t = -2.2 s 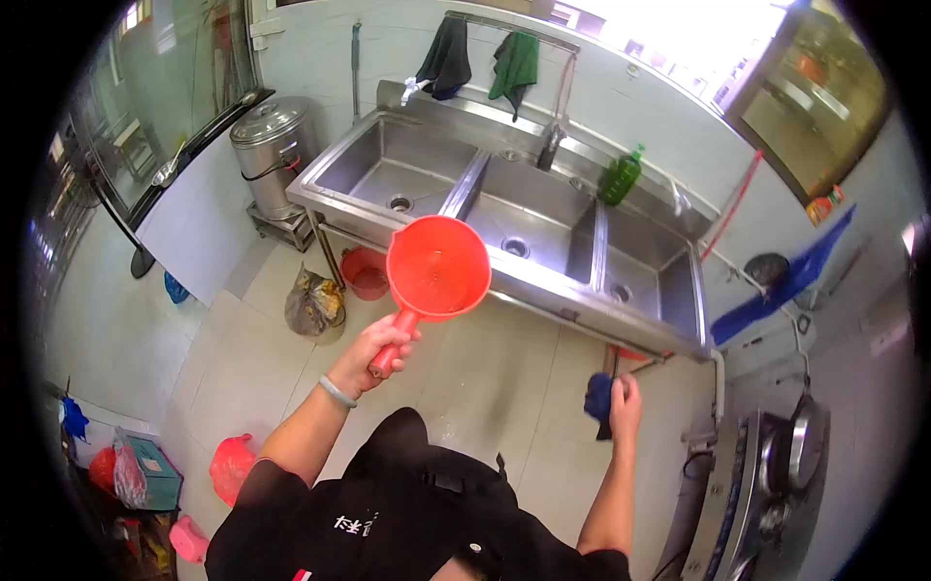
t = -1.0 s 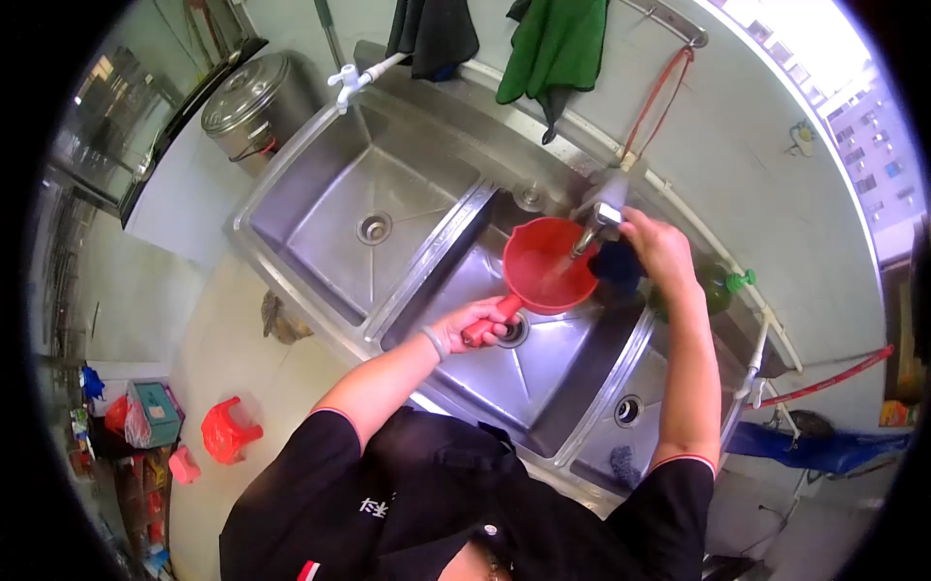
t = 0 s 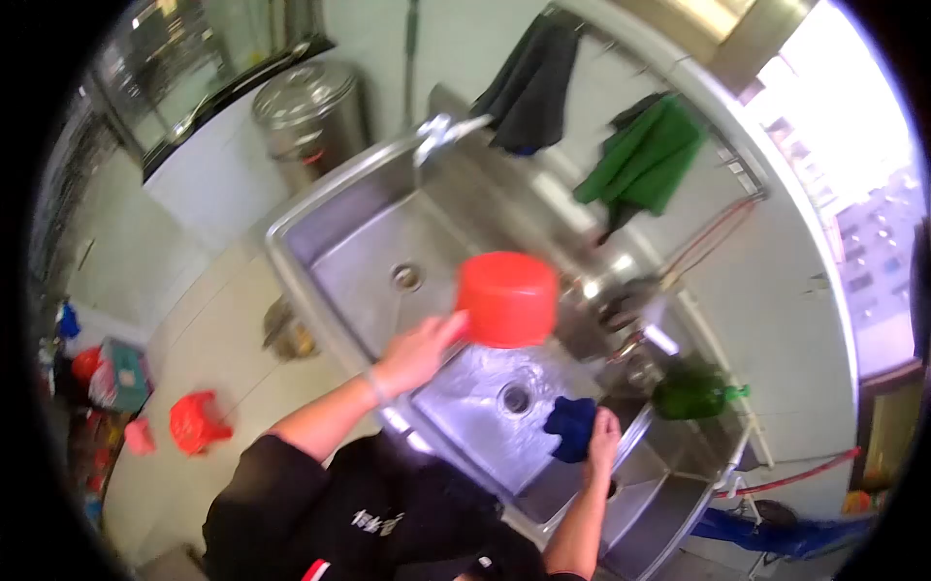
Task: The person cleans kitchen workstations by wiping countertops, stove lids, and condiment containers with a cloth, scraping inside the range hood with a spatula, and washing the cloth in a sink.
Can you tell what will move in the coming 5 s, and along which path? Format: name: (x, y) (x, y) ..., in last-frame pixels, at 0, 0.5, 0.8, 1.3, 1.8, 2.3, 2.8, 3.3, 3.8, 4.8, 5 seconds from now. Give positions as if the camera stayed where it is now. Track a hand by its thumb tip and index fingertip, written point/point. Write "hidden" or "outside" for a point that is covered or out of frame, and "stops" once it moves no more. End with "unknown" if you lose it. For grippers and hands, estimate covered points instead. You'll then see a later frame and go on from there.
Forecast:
red plastic water scoop: (505, 299) (391, 285) stops
blue cloth: (572, 428) (557, 333) (550, 356) (508, 377) (474, 384) (466, 373) (470, 384) (479, 385) (493, 423) (499, 456) (501, 455)
left hand: (434, 352)/(455, 315) (402, 332)/(398, 326) (447, 327)/(438, 303) (515, 373)/(525, 366) (481, 380)/(493, 373) (475, 379)/(489, 372) (478, 391)/(491, 383) (474, 383)/(492, 377) (484, 428)/(491, 419) (488, 458)/(493, 444) (494, 454)/(499, 441)
right hand: (601, 411)/(598, 406) (583, 337)/(582, 333) (584, 348)/(587, 339) (666, 246)/(662, 215) (723, 54)/(712, 34) (745, 77)/(735, 57) (768, 106)/(757, 79) (829, 277)/(846, 249) (857, 412)/(867, 416) (876, 377)/(879, 374) (874, 350)/(878, 351)

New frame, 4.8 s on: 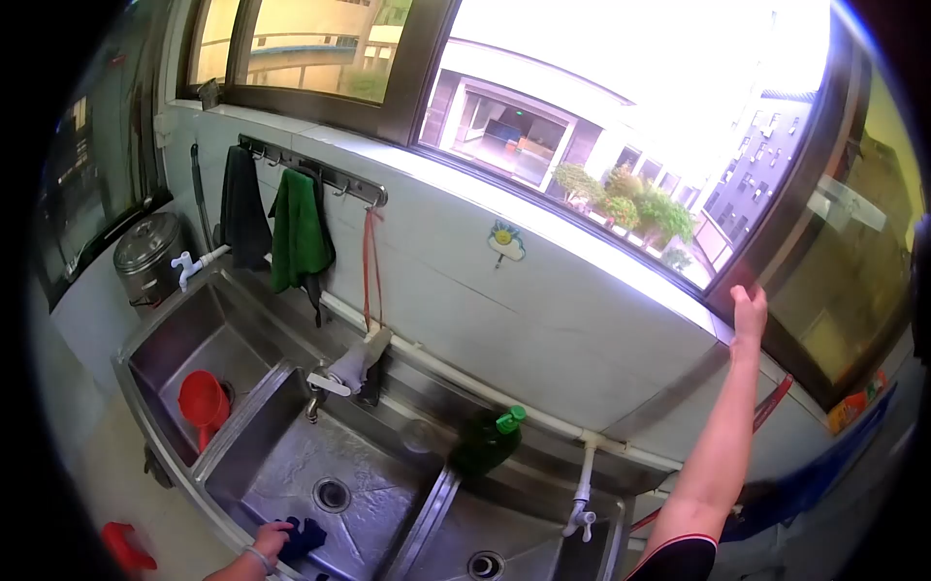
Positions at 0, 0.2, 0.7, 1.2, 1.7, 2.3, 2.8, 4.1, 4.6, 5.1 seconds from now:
blue cloth: (301, 539) (303, 538) (284, 525) (258, 497) (253, 473) (317, 425) (335, 460) (319, 437) (334, 467) (299, 463)
metal-framed sliding window pane: (841, 240) (811, 201) (672, 97) (565, 23) (364, 145) hidden hidden hidden hidden hidden
left hand: (289, 540)/(293, 527) (294, 536)/(298, 524) (277, 519)/(286, 509) (248, 495)/(258, 485) (253, 472)/(267, 464) (293, 432)/(306, 441) (324, 433)/(341, 445) (323, 424)/(338, 436) (327, 453)/(339, 462) (302, 458)/(318, 466)
right hand: (738, 286)/(746, 280) (701, 257)/(716, 256) (538, 183)/(567, 161) (433, 140)/(456, 117) (317, 370)/(320, 352) (328, 417)/(335, 414) (332, 424)/(339, 427) (303, 452)/(308, 452) (337, 429)/(342, 432) (326, 374)/(338, 390)

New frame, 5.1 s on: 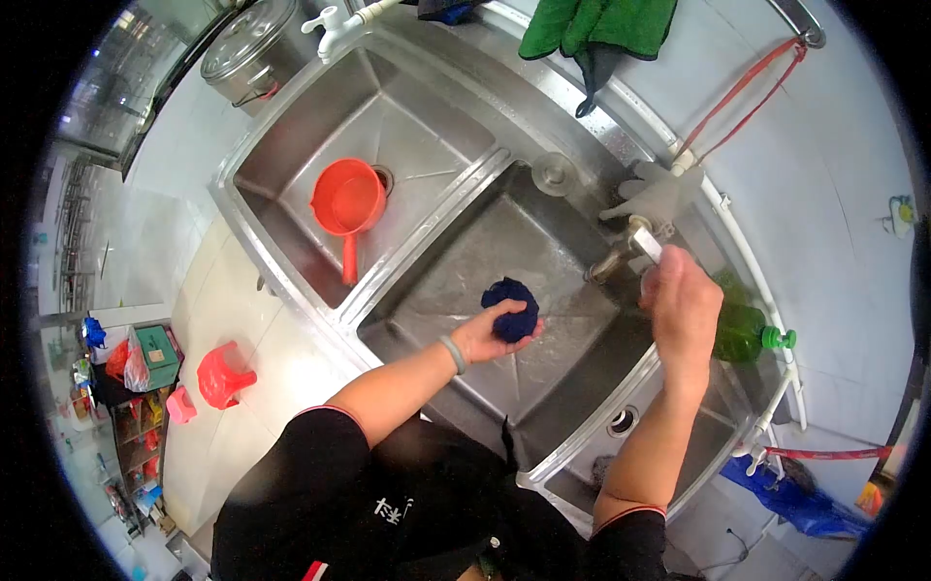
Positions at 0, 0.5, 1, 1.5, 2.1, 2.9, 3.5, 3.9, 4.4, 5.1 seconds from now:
blue cloth: (511, 309) (540, 339) (566, 360) (532, 344) (513, 451) outside outside outside outside outside
chrome faucet lever: (649, 245) (625, 252) (625, 252) (625, 252) (625, 252) (625, 252) hidden hidden hidden hidden
left hand: (521, 306)/(535, 312) (538, 360)/(552, 347) (559, 363)/(576, 366) (538, 393)/(541, 372) (493, 467)/(516, 446) outside outside outside outside outside
right hand: (671, 248)/(664, 266) (614, 315)/(591, 298) (593, 318)/(578, 305) (526, 343)/(527, 328) (526, 416)/(542, 413) outside outside outside outside outside

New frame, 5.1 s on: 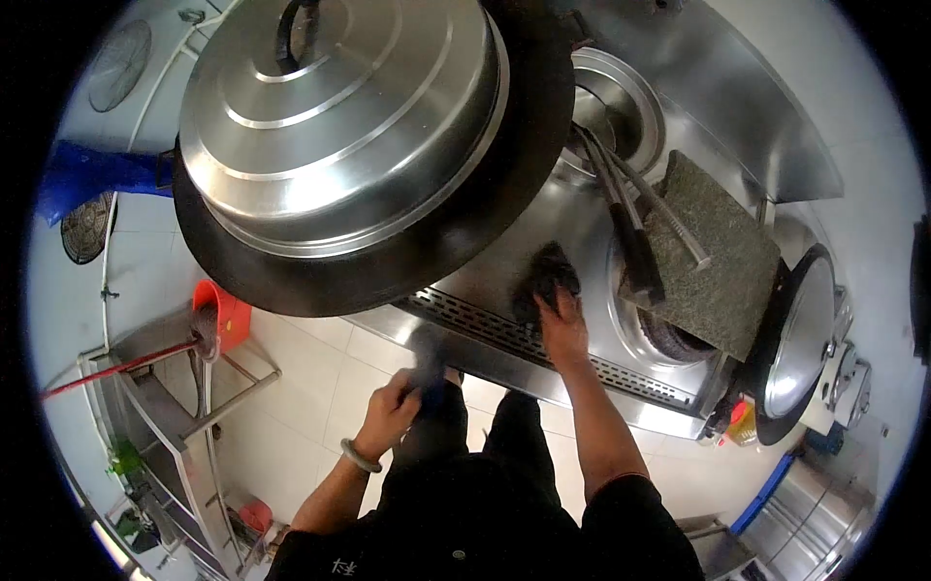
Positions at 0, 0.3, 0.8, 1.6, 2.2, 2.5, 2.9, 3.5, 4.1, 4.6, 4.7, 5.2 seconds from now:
blue cloth: (426, 363) (457, 341) (476, 387) (476, 387) (476, 387) (476, 387) (476, 387) (476, 387) hidden hidden hidden hidden
dark gray cloth: (547, 283) (553, 298) (579, 314) (545, 393) (679, 344) hidden hidden hidden hidden hidden hidden hidden
long metal spatula: (647, 196) (647, 196) (647, 196) (669, 172) (822, 240) (746, 260) (719, 256) (734, 220) hidden hidden hidden hidden
left hand: (416, 396)/(421, 380) (487, 370)/(487, 345) (585, 358)/(583, 335) (544, 391)/(543, 368) (842, 291)/(843, 130) unknown
right hand: (543, 313)/(534, 298) (564, 314)/(564, 297) (646, 311)/(644, 261) (732, 230)/(740, 237) (809, 453)/(835, 409) (729, 485)/(725, 450) (696, 485)/(726, 456) (682, 482)/(715, 451) (711, 532)/(783, 481) unknown

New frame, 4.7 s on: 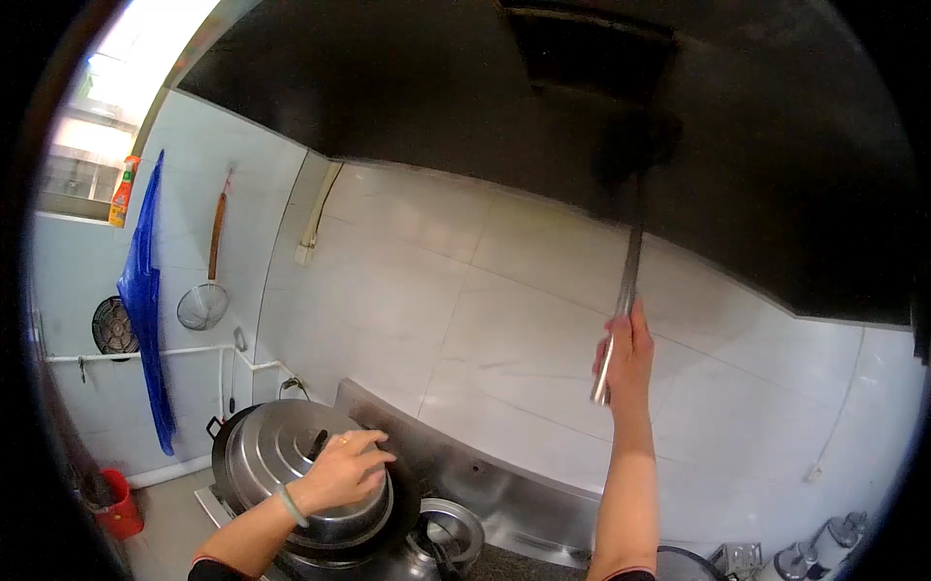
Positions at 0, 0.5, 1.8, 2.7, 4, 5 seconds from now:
dark gray cloth: (634, 150) (624, 55) (454, 31) (419, 27) (470, 163) (429, 401)
long metal spatula: (630, 261) (620, 160) (501, 113) (457, 96) (511, 283) (440, 490)
left hand: (382, 478)/(392, 461) (316, 517)/(326, 501) (241, 489)/(250, 482) (207, 493)/(218, 486) (295, 494)/(315, 489) (452, 376)/(432, 376)
right hand: (619, 321)/(627, 297) (593, 199)/(623, 185) (484, 129)/(509, 110) (438, 79)/(436, 91) (493, 343)/(501, 320) outside/(461, 553)

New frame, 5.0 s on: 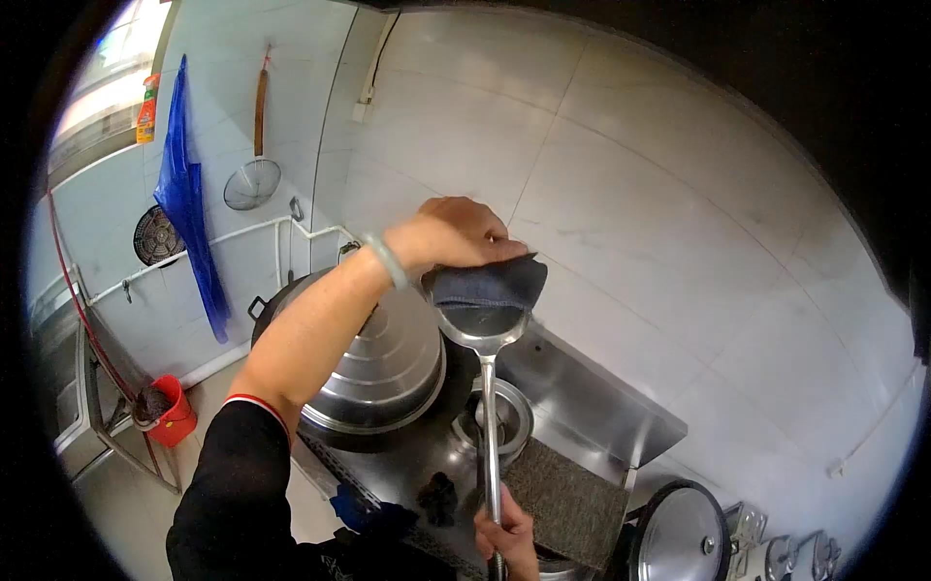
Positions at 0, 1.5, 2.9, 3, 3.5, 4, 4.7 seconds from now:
dark gray cloth: (489, 282) hidden hidden hidden hidden hidden (528, 126)
long metal spatula: (489, 399) outside outside outside outside outside (625, 36)
left hand: (525, 252)/(496, 247) (516, 345)/(524, 279) (287, 336)/(309, 326) (285, 336)/(305, 327) (266, 350)/(285, 336) (258, 364)/(276, 352) (281, 366)/(302, 358)
right hand: (482, 520)/(498, 478) (622, 113)/(644, 86) outside outside outside outside outside

